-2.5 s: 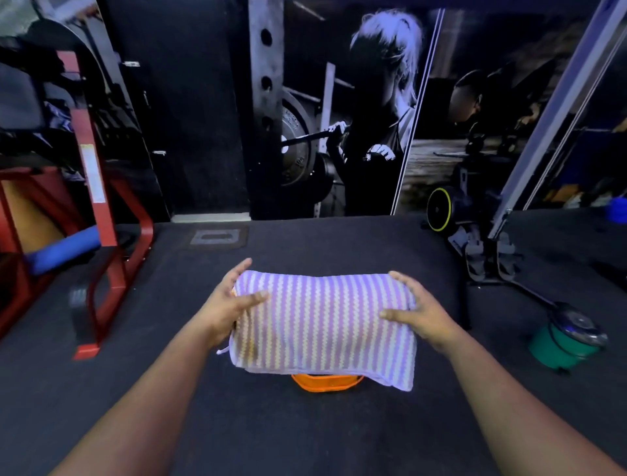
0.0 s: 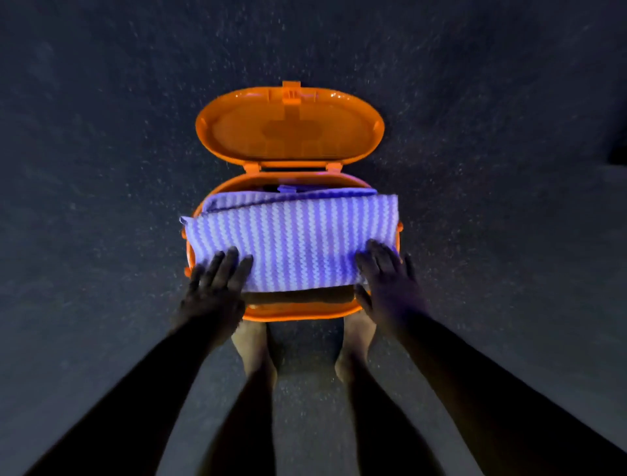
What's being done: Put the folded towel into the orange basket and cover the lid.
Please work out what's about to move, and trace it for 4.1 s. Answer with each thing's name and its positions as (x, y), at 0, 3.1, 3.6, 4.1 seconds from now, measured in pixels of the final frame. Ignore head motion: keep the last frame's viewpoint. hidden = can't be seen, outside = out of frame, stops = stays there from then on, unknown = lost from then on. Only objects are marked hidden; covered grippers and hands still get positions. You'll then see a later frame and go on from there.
orange basket lid: (290, 126) hidden hidden (299, 247)

